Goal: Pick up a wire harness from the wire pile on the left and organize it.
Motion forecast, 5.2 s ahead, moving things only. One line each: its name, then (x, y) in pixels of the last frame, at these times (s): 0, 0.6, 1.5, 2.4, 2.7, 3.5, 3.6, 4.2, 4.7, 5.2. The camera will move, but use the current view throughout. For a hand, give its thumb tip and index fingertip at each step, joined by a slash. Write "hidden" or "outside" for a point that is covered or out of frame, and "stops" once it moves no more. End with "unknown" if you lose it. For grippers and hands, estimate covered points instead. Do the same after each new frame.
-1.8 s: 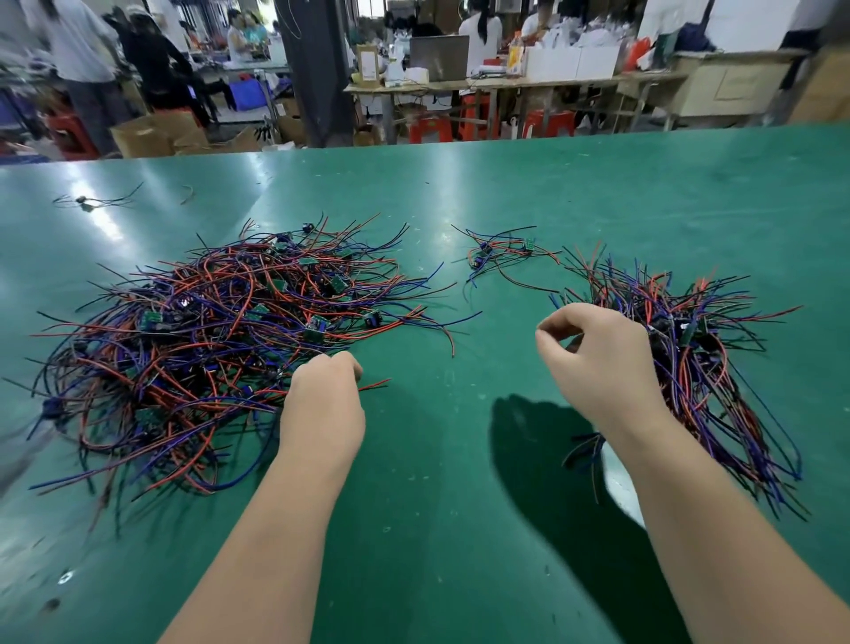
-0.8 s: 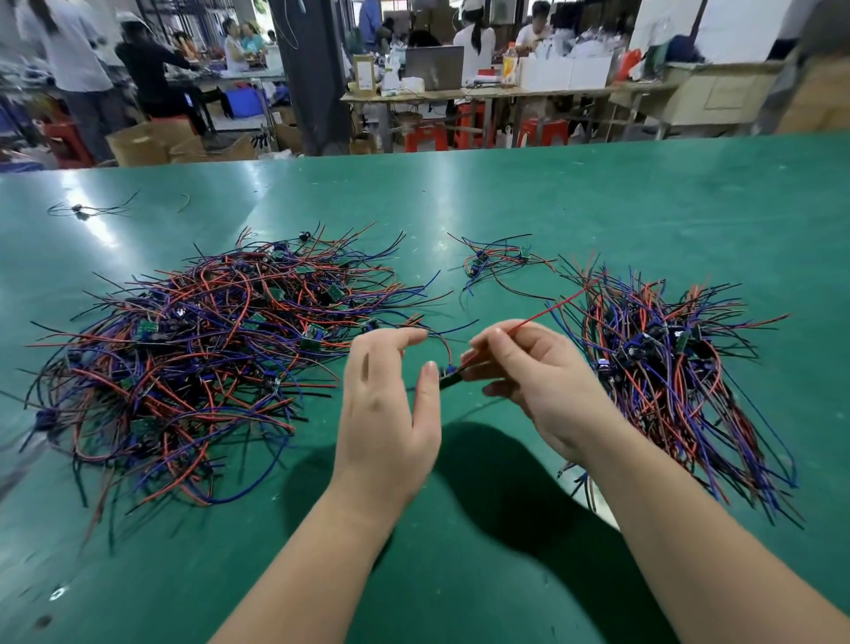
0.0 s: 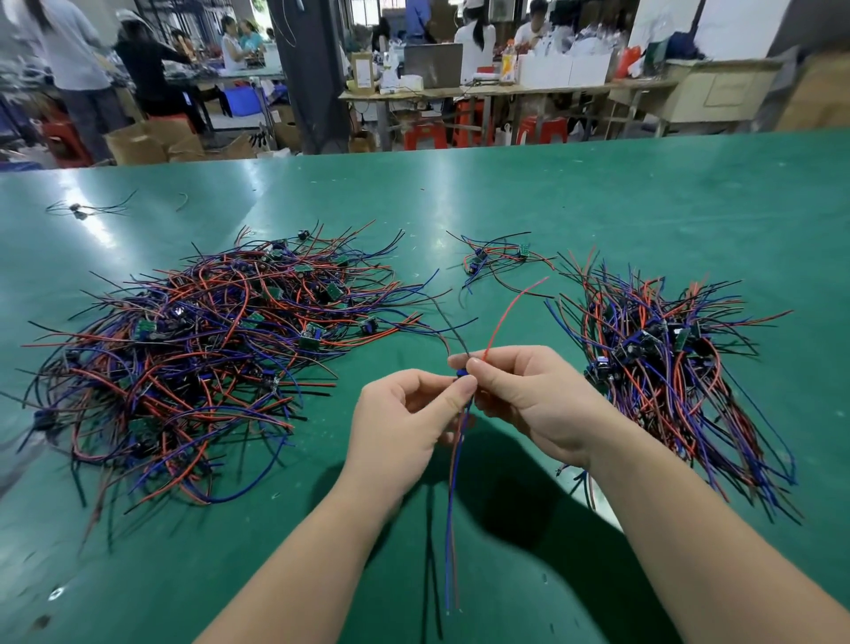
wire harness with small circuit board: (462, 378) (481, 421) (448, 358) (511, 416) (493, 453) (448, 393) (454, 388) (587, 378) (586, 381) hidden
wire harness with small circuit board: hidden hidden hidden hidden hidden hidden hidden hidden (347, 360) (448, 371)
left hand: (478, 386)/(468, 390) (495, 431)/(488, 434) (439, 356)/(464, 357) (511, 408)/(510, 422) (512, 434)/(505, 451) (445, 377)/(462, 393) (449, 374)/(465, 397) (317, 392)/(326, 367) (464, 390)/(471, 364) (435, 397)/(424, 312)
right hand: (461, 365)/(446, 367) (510, 341)/(517, 348) (479, 380)/(475, 363) (485, 389)/(485, 394) (492, 361)/(502, 374) (434, 412)/(439, 391) (445, 401)/(444, 382) (605, 325)/(593, 321) (438, 425)/(428, 344) (492, 328)/(477, 328)

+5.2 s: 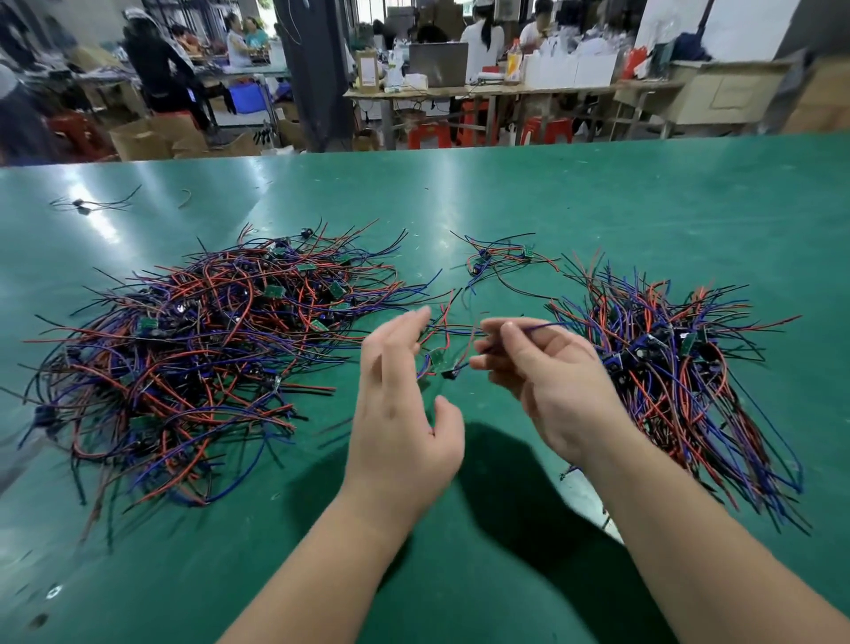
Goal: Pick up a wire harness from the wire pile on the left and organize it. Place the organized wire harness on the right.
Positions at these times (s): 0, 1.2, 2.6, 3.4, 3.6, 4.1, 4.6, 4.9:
wire harness with small circuit board: (452, 373) (461, 392) (438, 344) (482, 412) (508, 451) (427, 372) (484, 359) (611, 285)
wire harness with small circuit board: (433, 359) (433, 359) (433, 359) (433, 359) (433, 359) (428, 366) (424, 371) (422, 374)
left hand: (438, 398)/(428, 312) (477, 394)/(479, 405) (442, 355)/(443, 345) (495, 421)/(488, 417) (518, 463)/(507, 454) (442, 368)/(431, 371) (451, 393)/(462, 377) (399, 398)/(395, 357)
right hand: (497, 329)/(481, 330) (458, 378)/(455, 395) (466, 370)/(457, 357) (490, 351)/(497, 369) (548, 315)/(558, 329) (582, 291)/(591, 287) (484, 361)/(482, 355) (620, 283)/(624, 275)

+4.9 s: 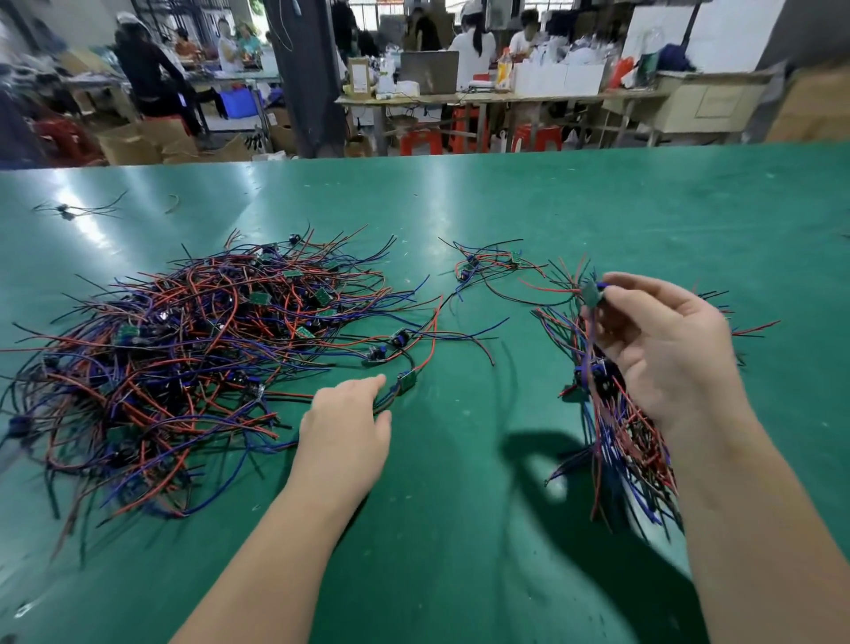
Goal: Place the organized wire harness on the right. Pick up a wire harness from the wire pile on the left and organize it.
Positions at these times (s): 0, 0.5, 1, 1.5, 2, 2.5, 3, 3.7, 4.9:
wire harness with small circuit board: (592, 292) (638, 344) hidden hidden hidden hidden hidden hidden hidden
wire harness with small circuit board: (404, 382) (417, 374) (481, 362) (475, 382) (453, 409) (486, 453) (488, 439) (454, 378) (477, 433)
left hand: (384, 406)/(380, 364) (373, 396)/(391, 366) (439, 405)/(469, 376) (466, 422)/(480, 423) (452, 398)/(466, 410) (497, 465)/(486, 461) (493, 435)/(499, 441) (478, 399)/(442, 407) (489, 446)/(481, 445)
right hand: (601, 291)/(604, 282) (623, 333)/(612, 329) (480, 343)/(472, 364) (470, 375)/(473, 366) (447, 391)/(458, 390) (534, 330)/(543, 336) (557, 311)/(523, 340) (478, 356)/(467, 347) (498, 359)/(505, 366)

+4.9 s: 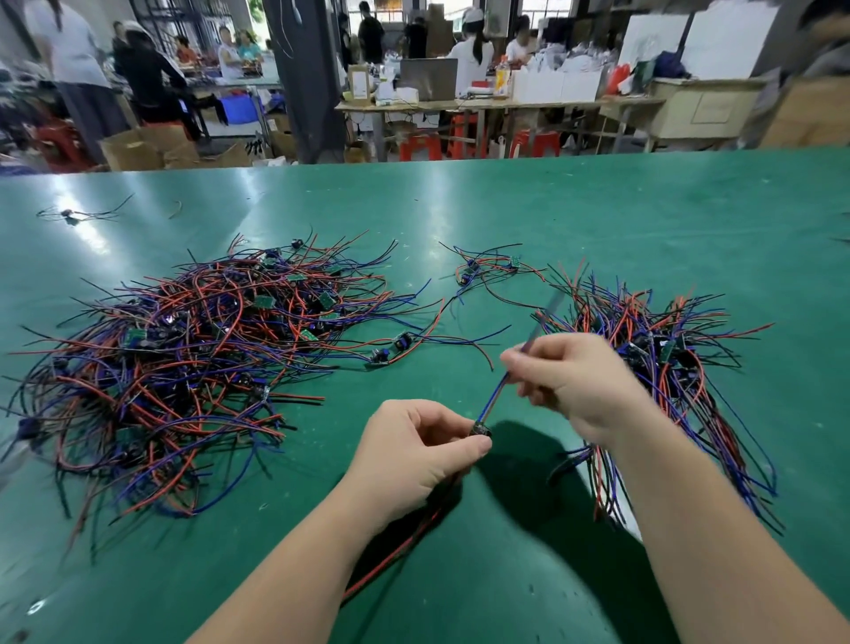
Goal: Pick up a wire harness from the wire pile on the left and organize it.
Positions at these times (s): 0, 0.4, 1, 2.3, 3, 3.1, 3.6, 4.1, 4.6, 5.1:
wire harness with small circuit board: (479, 433) (481, 432) (471, 383) hidden hidden hidden hidden hidden hidden hidden
wire harness with small circuit board: (380, 357) (380, 357) (380, 357) (474, 378) (507, 476) (507, 482) (446, 362) (500, 383) (502, 481) (455, 427)
left hand: (491, 446)/(484, 444) (491, 442)/(477, 441) (458, 423)/(480, 394) (478, 393)/(464, 369) (511, 457)/(503, 465) (509, 466)/(500, 469) (439, 365)/(446, 363) (452, 403)/(481, 411) (525, 479)/(501, 489) (476, 409)/(461, 428)
right hand: (500, 360)/(506, 368) (606, 303)/(595, 308) (468, 385)/(469, 376) (474, 358)/(463, 362) (542, 315)/(539, 326) (552, 307)/(536, 324) (459, 368)/(462, 353) (492, 361)/(495, 365) (549, 314)/(551, 323) (554, 321)/(563, 320)

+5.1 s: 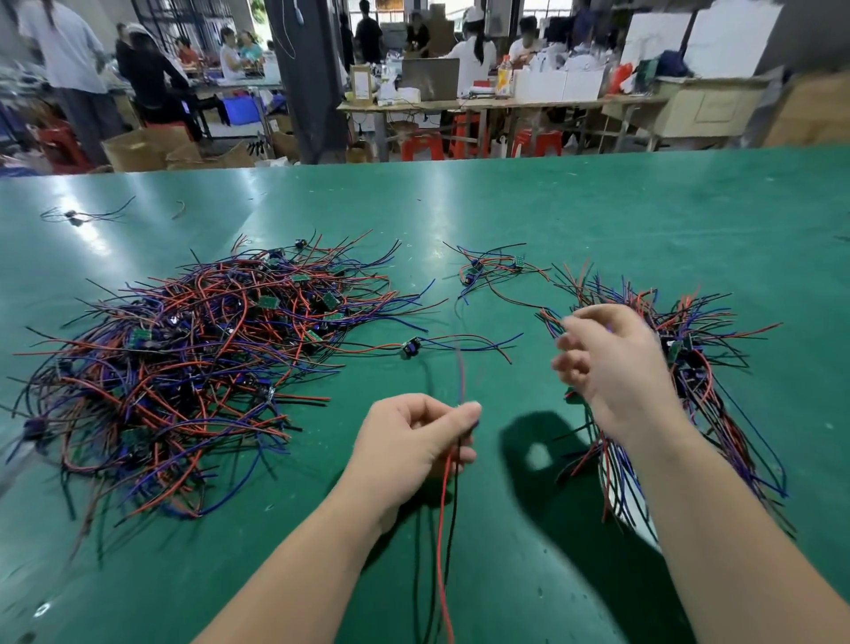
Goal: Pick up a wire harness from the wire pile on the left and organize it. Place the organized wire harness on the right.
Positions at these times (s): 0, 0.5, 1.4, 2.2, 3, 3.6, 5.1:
wire harness with small circuit board: (462, 428) (474, 399) hidden hidden hidden hidden hidden
wire harness with small circuit board: (412, 348) (412, 348) (412, 348) (494, 350) (476, 417) (495, 492) (539, 396)
left hand: (483, 410)/(467, 429) (461, 405)/(474, 413) (391, 388)/(369, 382) (454, 390)/(448, 403) (490, 416)/(489, 441) (513, 479)/(525, 472) (418, 355)/(468, 389)
right hand: (561, 320)/(570, 319) (457, 415)/(465, 403) (542, 339)/(534, 324) (497, 324)/(466, 355) (455, 399)/(470, 414) (552, 315)/(569, 327) (518, 377)/(485, 349)

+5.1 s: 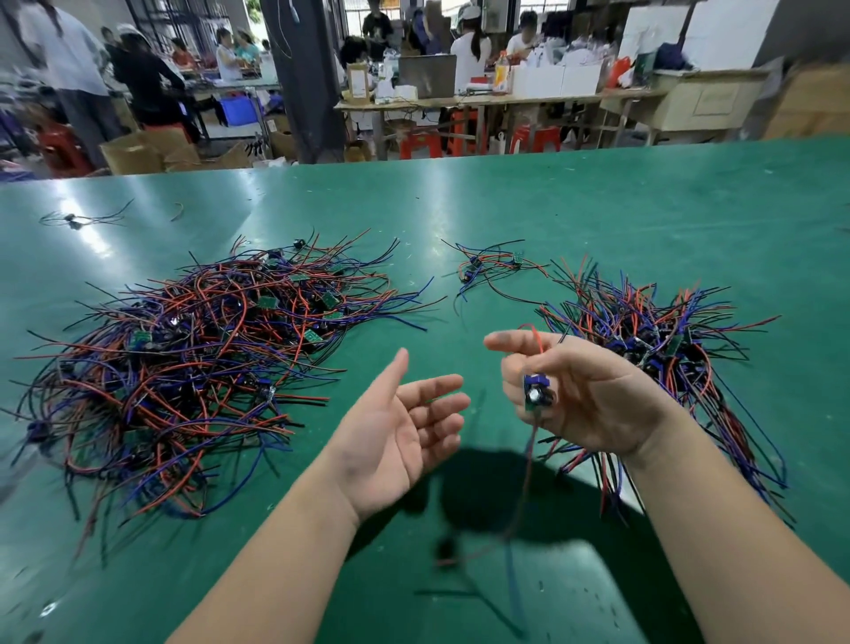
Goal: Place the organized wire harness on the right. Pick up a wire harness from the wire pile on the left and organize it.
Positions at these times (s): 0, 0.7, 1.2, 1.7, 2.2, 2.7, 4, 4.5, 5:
wire harness with small circuit board: (537, 392) (495, 467) (471, 432) (506, 346) (618, 315) hidden hidden hidden hidden
wire harness with small circuit board: hidden hidden hidden hidden hidden hidden (472, 393) (481, 433) (439, 365)
left hand: (416, 353)/(466, 385) (506, 458)/(502, 465) (484, 430)/(477, 439) (406, 375)/(407, 354) (291, 410)/(302, 357) (307, 393)/(307, 366) (476, 399)/(484, 397) (495, 443)/(490, 438) (436, 366)/(460, 366)
right hand: (516, 373)/(482, 345) (530, 338)/(520, 333) (577, 311)/(588, 296) (502, 331)/(503, 328) (610, 315)/(603, 297) (555, 325)/(542, 322) (474, 374)/(474, 379) (564, 315)/(566, 314) (510, 367)/(509, 342)

